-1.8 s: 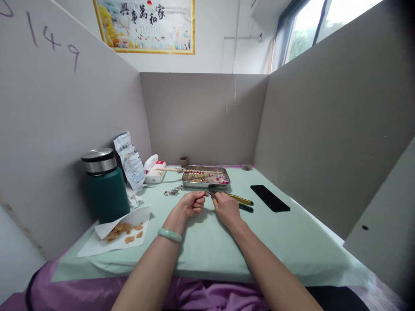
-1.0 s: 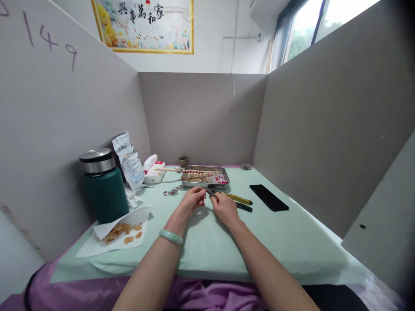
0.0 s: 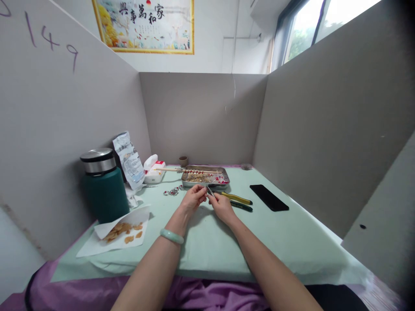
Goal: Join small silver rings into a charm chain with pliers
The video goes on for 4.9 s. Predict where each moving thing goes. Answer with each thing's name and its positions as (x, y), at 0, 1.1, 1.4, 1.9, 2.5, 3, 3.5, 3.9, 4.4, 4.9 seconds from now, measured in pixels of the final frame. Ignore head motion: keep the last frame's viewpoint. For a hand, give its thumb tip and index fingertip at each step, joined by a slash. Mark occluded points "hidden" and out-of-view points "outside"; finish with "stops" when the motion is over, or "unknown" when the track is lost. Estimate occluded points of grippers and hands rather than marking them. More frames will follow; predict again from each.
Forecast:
left hand: (208, 189)/(205, 191) (206, 190)/(207, 194) (206, 190)/(207, 194) (205, 190)/(205, 194) (203, 189)/(204, 194) (203, 191)/(205, 195) (206, 192)/(206, 196) (205, 195)/(207, 199) (207, 191)/(207, 197) (205, 189)/(206, 192)

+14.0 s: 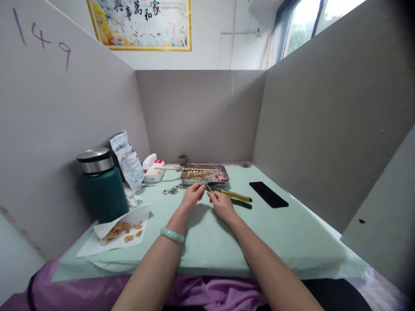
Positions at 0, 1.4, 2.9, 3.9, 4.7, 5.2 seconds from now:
left hand: (206, 186)/(207, 189) (206, 187)/(207, 187) (206, 186)/(207, 188) (206, 188)/(208, 189) (207, 187)/(208, 188) (208, 194)/(209, 198)
right hand: (209, 192)/(211, 202) (210, 193)/(214, 201) (209, 193)/(211, 203) (210, 193)/(213, 203) (210, 192)/(214, 201) (217, 189)/(218, 195)

